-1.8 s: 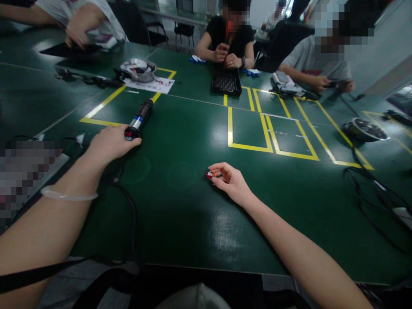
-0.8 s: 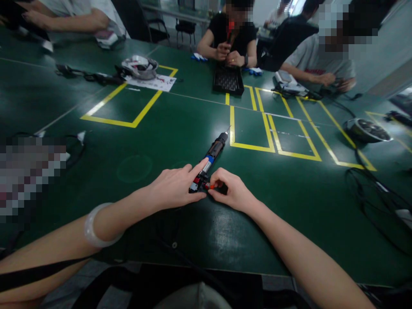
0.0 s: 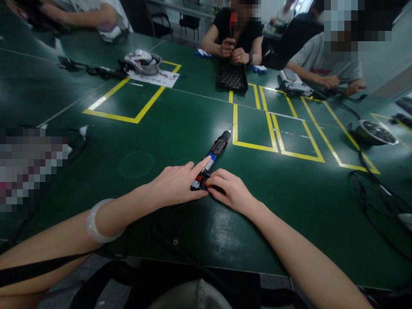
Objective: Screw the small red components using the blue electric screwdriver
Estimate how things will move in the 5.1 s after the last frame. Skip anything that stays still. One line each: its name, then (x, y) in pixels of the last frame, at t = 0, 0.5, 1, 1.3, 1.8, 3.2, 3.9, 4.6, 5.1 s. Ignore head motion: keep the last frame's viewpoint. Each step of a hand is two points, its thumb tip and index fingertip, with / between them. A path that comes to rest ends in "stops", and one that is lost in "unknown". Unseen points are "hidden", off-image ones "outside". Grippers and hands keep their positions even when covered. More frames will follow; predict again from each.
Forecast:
black and blue electric screwdriver: (212, 159) (216, 159) (219, 158) (196, 137) hidden (130, 108) stops
small red component: (205, 184) (203, 183) (201, 181) (181, 156) hidden (207, 171) (210, 180) stops
left hand: (206, 190)/(210, 157) (207, 189)/(209, 157) (206, 181)/(213, 159) (188, 158)/(189, 137) unknown
right hand: (209, 189)/(206, 188) (209, 187)/(205, 187) (215, 183)/(206, 176) (217, 182)/(208, 175) (218, 182)/(212, 180) (214, 182)/(212, 176) (210, 185)/(215, 178) (211, 183)/(214, 180) (212, 184)/(211, 174)

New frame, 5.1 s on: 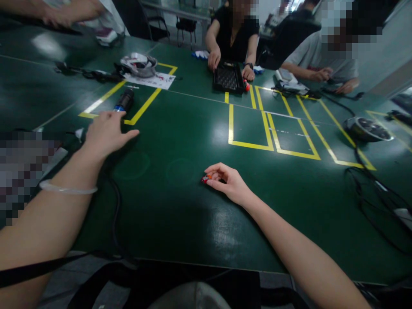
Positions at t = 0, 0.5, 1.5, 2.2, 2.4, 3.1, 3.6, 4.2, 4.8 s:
black and blue electric screwdriver: (122, 107) (129, 112) (200, 150) (200, 152) (200, 152) (199, 150) (172, 129) (126, 111) (130, 112)
small red component: (205, 179) (206, 179) (206, 179) (200, 176) (197, 176) (196, 175) (166, 150) (121, 128) (146, 121)
left hand: (141, 132)/(125, 116) (135, 135)/(119, 124) (199, 180)/(201, 152) (200, 183)/(201, 153) (201, 182)/(202, 153) (202, 175)/(202, 152) (175, 150)/(173, 130) (137, 127)/(119, 124) (152, 126)/(149, 125)
right hand: (206, 183)/(206, 174) (207, 183)/(207, 175) (206, 183)/(209, 181) (203, 181)/(201, 182) (202, 178)/(199, 180) (208, 181)/(201, 178) (214, 178)/(208, 175) stops

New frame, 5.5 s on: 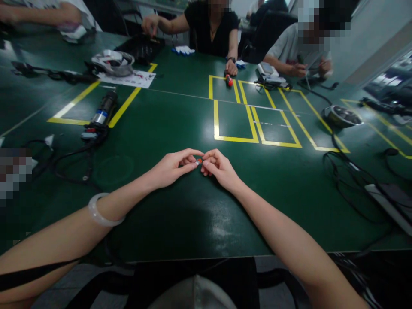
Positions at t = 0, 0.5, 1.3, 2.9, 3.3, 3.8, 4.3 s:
black and blue electric screwdriver: (102, 114) (102, 114) (102, 114) (106, 113) (159, 127) (205, 155) (204, 156)
small red component: (199, 161) (199, 164) (202, 170) (201, 170) (201, 170) (200, 175) (195, 179)
left hand: (198, 165)/(202, 158) (198, 166)/(202, 162) (200, 171)/(200, 169) (122, 135)/(101, 130) (163, 152)/(148, 142) (197, 183)/(193, 159) (196, 183)/(193, 160)
right hand: (202, 162)/(204, 161) (200, 164)/(201, 164) (203, 165)/(205, 169) (203, 175)/(203, 167) (203, 174)/(204, 169) (202, 181)/(204, 178) (200, 183)/(197, 183)

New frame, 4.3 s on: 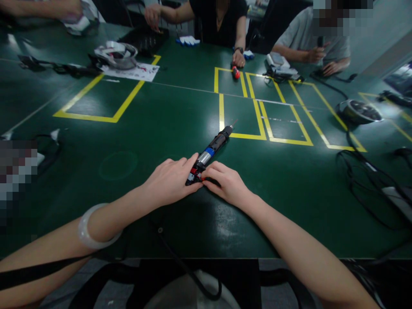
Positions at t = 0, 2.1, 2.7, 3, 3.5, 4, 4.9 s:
black and blue electric screwdriver: (209, 153) hidden (111, 106) stops
small red component: (200, 177) hidden (106, 126) (105, 125) (168, 136) (200, 173) (201, 176)
right hand: (204, 182)/(201, 181) (212, 175)/(207, 172) (212, 175)/(206, 172) (212, 175)/(206, 172) (211, 175)/(207, 171) (205, 175)/(203, 174) (203, 181)/(206, 173)

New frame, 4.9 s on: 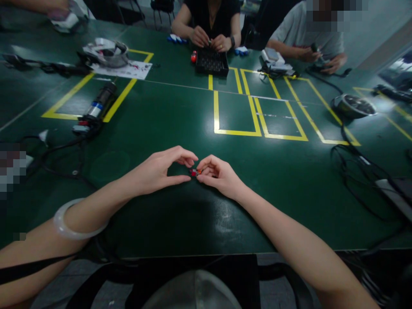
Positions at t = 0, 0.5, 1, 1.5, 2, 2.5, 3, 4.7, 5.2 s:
black and blue electric screwdriver: (97, 106) (97, 106) (98, 104) (121, 112) (182, 138) (195, 147) (194, 147) (137, 114) (108, 106)
small red component: (194, 173) (196, 173) (196, 173) (197, 171) (200, 167) (196, 173) (193, 172) (131, 133) (103, 125)
left hand: (191, 178)/(195, 162) (120, 125)/(93, 109) (114, 129)/(85, 124) (130, 137)/(107, 132) (186, 166)/(174, 146) (192, 178)/(186, 148) (193, 177)/(188, 150) (146, 135)/(121, 125) (118, 124)/(94, 111)
right hand: (196, 179)/(200, 171) (199, 179)/(198, 171) (199, 179)/(198, 172) (199, 178)/(199, 171) (202, 172)/(203, 167) (200, 177)/(198, 177) (196, 177)/(194, 177) (206, 172)/(200, 173) (206, 173)/(200, 174)

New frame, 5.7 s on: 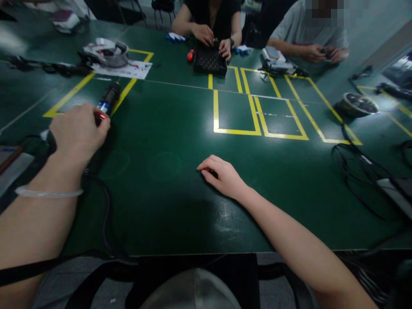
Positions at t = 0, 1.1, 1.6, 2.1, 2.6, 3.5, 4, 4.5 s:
black and blue electric screwdriver: (106, 104) (106, 104) (106, 104) (106, 104) (106, 104) (152, 118) (200, 147) (199, 147)
small red component: (104, 117) (194, 170) (196, 172) (198, 168) (199, 166) (198, 166) (199, 169) (196, 170)
left hand: (114, 118)/(102, 115) (195, 179)/(194, 164) (192, 176)/(194, 175) (177, 155)/(181, 151) (119, 129)/(85, 120) (157, 144)/(138, 135) (195, 175)/(190, 147) (194, 176)/(190, 148)
right hand: (205, 172)/(198, 173) (195, 169)/(199, 177) (197, 170)/(199, 171) (199, 170)/(204, 167) (200, 169)/(205, 166) (199, 172)/(202, 165) (199, 174)/(202, 168) (196, 175)/(196, 176)

